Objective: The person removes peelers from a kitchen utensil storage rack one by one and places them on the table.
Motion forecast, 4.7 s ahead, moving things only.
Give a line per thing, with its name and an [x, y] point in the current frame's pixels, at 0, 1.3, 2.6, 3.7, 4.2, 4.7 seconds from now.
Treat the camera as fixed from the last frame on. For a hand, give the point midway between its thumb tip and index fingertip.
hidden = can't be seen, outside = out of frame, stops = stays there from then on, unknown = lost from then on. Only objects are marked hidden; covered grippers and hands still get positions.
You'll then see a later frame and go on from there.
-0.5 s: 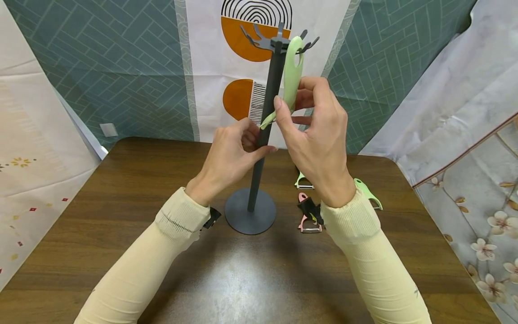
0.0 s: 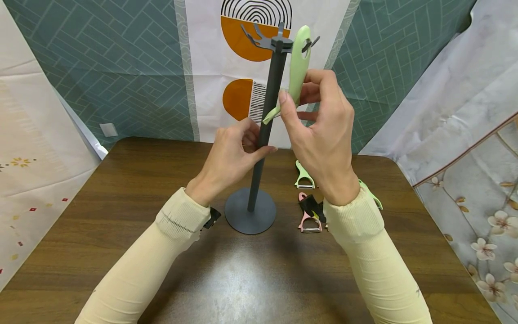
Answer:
light green peeler: [296, 76] [312, 88] [334, 129] [345, 154] [351, 162] [355, 169]
left hand: [266, 145] [268, 148] [267, 160] stops
right hand: [289, 85] [304, 96] [329, 131] [342, 153] [348, 161] [351, 168]

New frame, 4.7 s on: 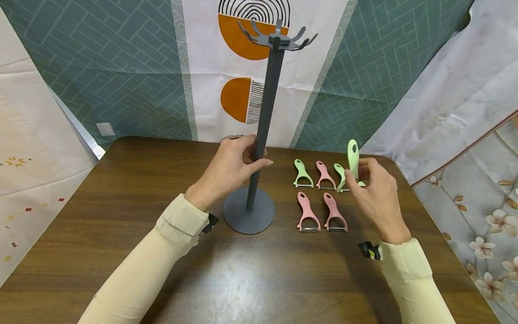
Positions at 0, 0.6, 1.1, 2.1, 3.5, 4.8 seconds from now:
light green peeler: [354, 168] [358, 176] [358, 183] [361, 192] [358, 209] [357, 210]
right hand: [350, 168] [354, 176] [354, 182] [358, 194] [356, 215] [355, 213]

